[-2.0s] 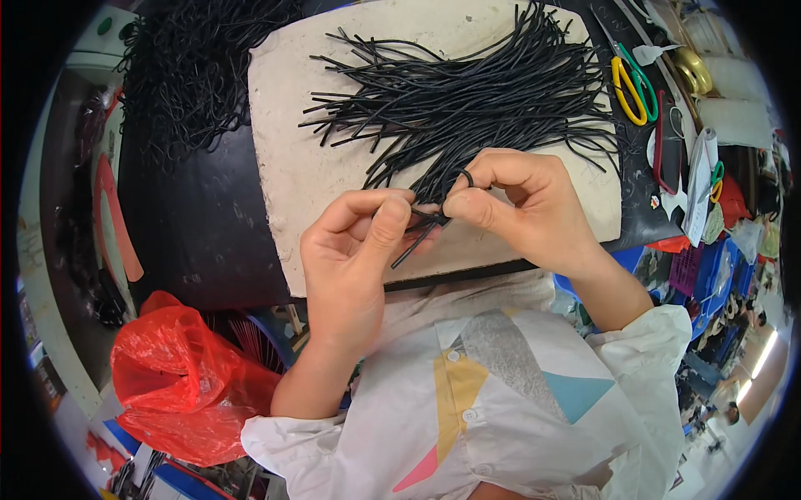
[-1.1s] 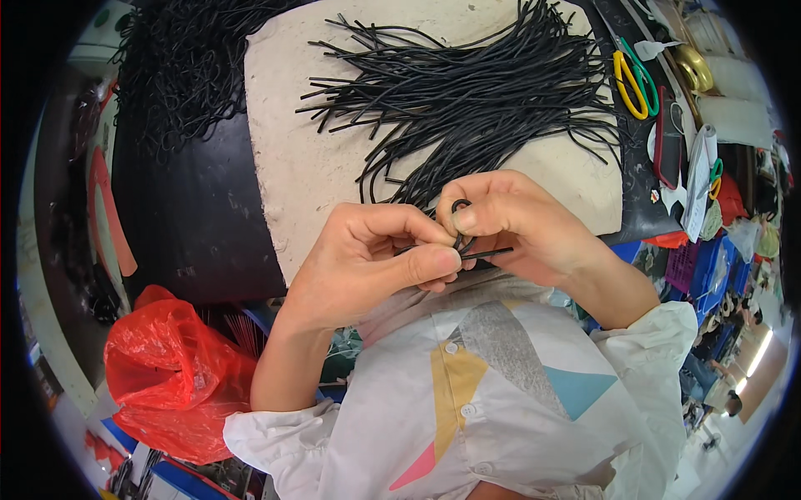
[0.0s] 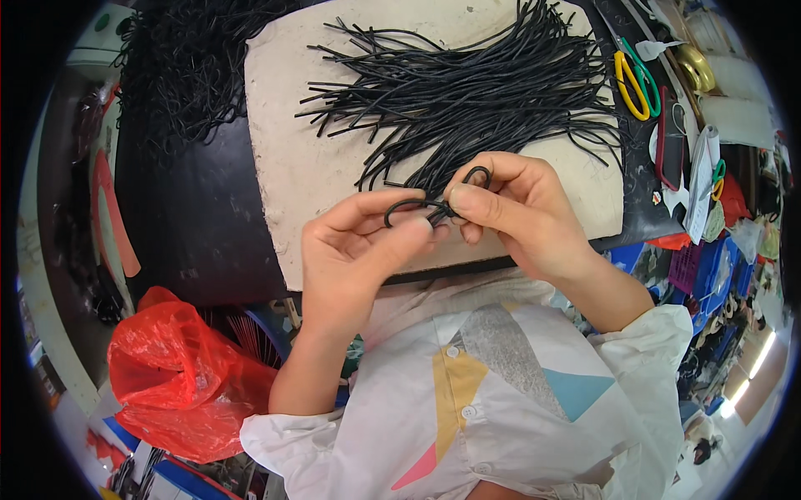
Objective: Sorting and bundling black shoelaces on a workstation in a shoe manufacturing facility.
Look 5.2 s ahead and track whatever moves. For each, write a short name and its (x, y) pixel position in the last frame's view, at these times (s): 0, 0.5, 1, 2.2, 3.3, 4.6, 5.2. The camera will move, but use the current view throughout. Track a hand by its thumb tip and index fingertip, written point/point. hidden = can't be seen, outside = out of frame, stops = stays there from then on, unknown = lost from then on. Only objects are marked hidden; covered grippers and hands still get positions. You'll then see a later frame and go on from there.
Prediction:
black shoelace: (444, 207) (438, 211) (438, 207) (431, 217) hidden hidden hidden
black shoelace: hidden hidden hidden hidden (417, 118) (407, 164) (421, 178)
left hand: (414, 220)/(419, 198) (405, 221)/(404, 197) (420, 238)/(425, 209) (403, 219)/(413, 205) (378, 127)/(379, 100) (372, 178)/(370, 157) (407, 196)/(406, 179)
right hand: (464, 187)/(452, 197) (477, 170)/(454, 185) (445, 218)/(438, 208) (468, 207)/(458, 203) (481, 113)/(473, 106) (484, 174)/(475, 149) (450, 168)/(461, 133)

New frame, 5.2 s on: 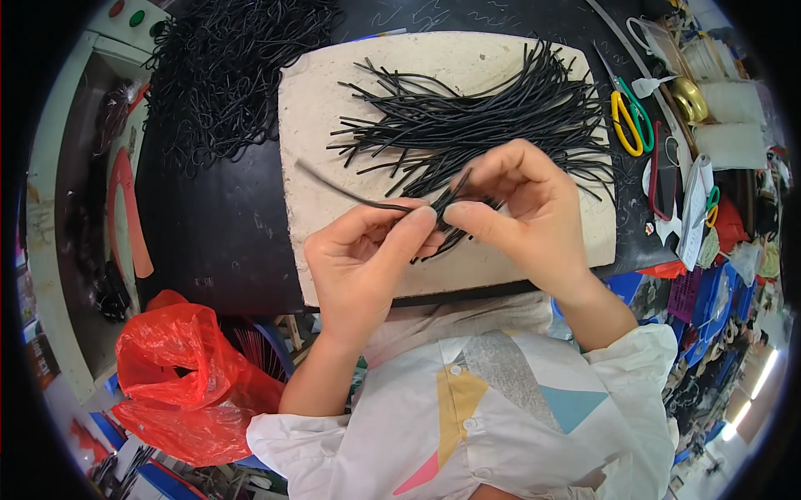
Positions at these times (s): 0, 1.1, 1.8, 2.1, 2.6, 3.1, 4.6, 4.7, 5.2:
black shoelace: (438, 210) (450, 259) (452, 255) (454, 259) (442, 262) (442, 240) (447, 249) stops
left hand: (425, 224)/(425, 210) (453, 273)/(452, 270) (450, 271)/(453, 260) (445, 267)/(446, 253) (432, 262)/(424, 246) (417, 236)/(422, 231) (430, 250)/(427, 236) (435, 250)/(433, 238) (433, 245)/(435, 230)
right hand: (462, 202)/(472, 173) (480, 178)/(477, 175) (461, 253)/(457, 243) (464, 250)/(457, 235) (471, 261)/(460, 254) (474, 238)/(466, 227) (462, 240)/(465, 231) stops

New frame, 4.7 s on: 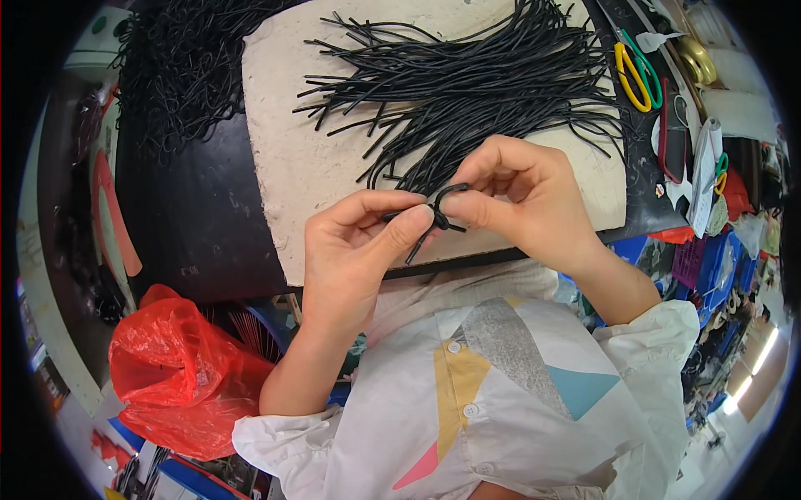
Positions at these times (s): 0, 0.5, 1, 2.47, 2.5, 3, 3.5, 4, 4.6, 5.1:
black shoelace: (438, 216) (439, 215) (432, 215) (434, 197) (435, 196) (430, 206) (423, 207) (406, 215) (431, 197) (442, 209)
left hand: (422, 216)/(420, 202) (420, 210)/(423, 192) (416, 211)/(419, 199) (423, 202)/(424, 187) (422, 201)/(424, 187) (414, 204)/(416, 187) (403, 202)/(405, 189) (356, 189)/(376, 200) (404, 206)/(406, 185) (423, 213)/(431, 206)
right hand: (455, 203)/(460, 188) (457, 203)/(454, 185) (456, 194)/(457, 182) (450, 198)/(450, 196) (450, 200)/(449, 195) (451, 191)/(448, 184) (447, 216)/(457, 217) (444, 231)/(456, 228) (462, 180)/(455, 181) (462, 197)/(452, 197)

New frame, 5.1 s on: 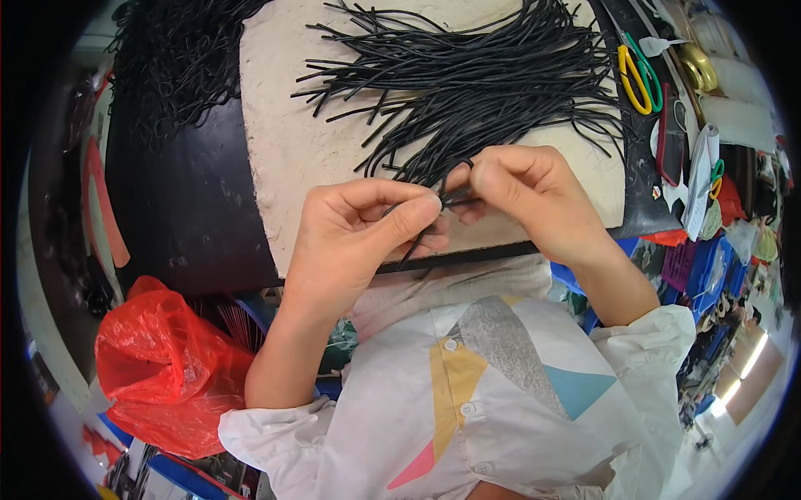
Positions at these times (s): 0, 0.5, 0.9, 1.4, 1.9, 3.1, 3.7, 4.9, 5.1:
black shoelace: (444, 201) (461, 245) (450, 212) (444, 193) (445, 199) hidden hidden hidden hidden
black shoelace: hidden hidden hidden hidden hidden hidden (422, 144) (433, 144) (389, 156)
left hand: (424, 205)/(432, 198) (452, 252)/(456, 242) (428, 219)/(427, 182) (414, 204)/(415, 181) (403, 201)/(408, 177) (374, 120)/(384, 84) (398, 138)/(380, 102) (415, 166)/(411, 138) (385, 159)/(386, 147)
right hand: (466, 189)/(454, 190) (465, 223)/(467, 236) (458, 224)/(450, 199) (463, 188)/(456, 176) (466, 177)/(457, 178) (484, 100)/(487, 90) (443, 157)/(435, 129) (459, 138)/(480, 130) (501, 186)/(514, 166)

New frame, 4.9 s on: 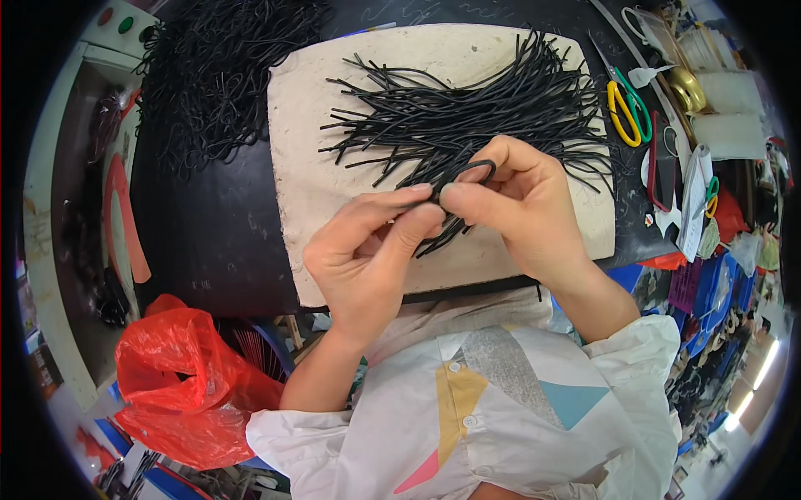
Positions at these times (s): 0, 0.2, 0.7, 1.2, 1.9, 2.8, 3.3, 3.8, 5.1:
black shoelace: (437, 196) (402, 205) (473, 297) (421, 226) (441, 243) (440, 236) (441, 240) (443, 239) (426, 234)
left hand: (423, 213)/(420, 191) (398, 207)/(399, 197) (461, 284)/(462, 279) (419, 219)/(421, 212) (433, 252)/(436, 238) (418, 236)/(421, 225) (419, 245)/(425, 233) (425, 243)/(428, 229) (404, 230)/(409, 219)
right hand: (457, 192)/(475, 183) (496, 227)/(507, 209) (488, 194)/(458, 181) (464, 257)/(454, 237) (456, 249)/(454, 235) (465, 242)/(459, 228) (465, 226)/(455, 204) (460, 233)/(452, 213) (449, 254)/(444, 235)

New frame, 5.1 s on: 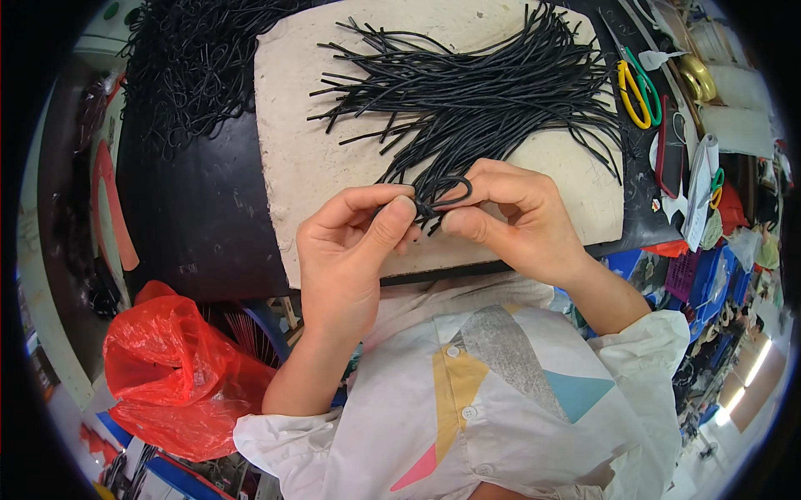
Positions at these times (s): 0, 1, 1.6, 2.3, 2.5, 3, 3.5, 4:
black shoelace: (425, 209) (432, 210) (446, 211) (447, 207) (443, 206) (439, 205) (444, 209) (447, 213)
left hand: (401, 203)/(406, 191) (395, 203)/(404, 191) (426, 228)/(431, 205) (425, 227)/(440, 208) (394, 206)/(424, 207) (400, 202)/(417, 193) (434, 235)/(427, 200) (434, 245)/(431, 207)
right hand: (451, 231)/(446, 211) (453, 209)/(442, 193) (471, 197)/(460, 194) (458, 208)/(446, 199) (475, 184)/(454, 193) (479, 198)/(462, 208) (456, 223)/(445, 208) (454, 225)/(445, 215)

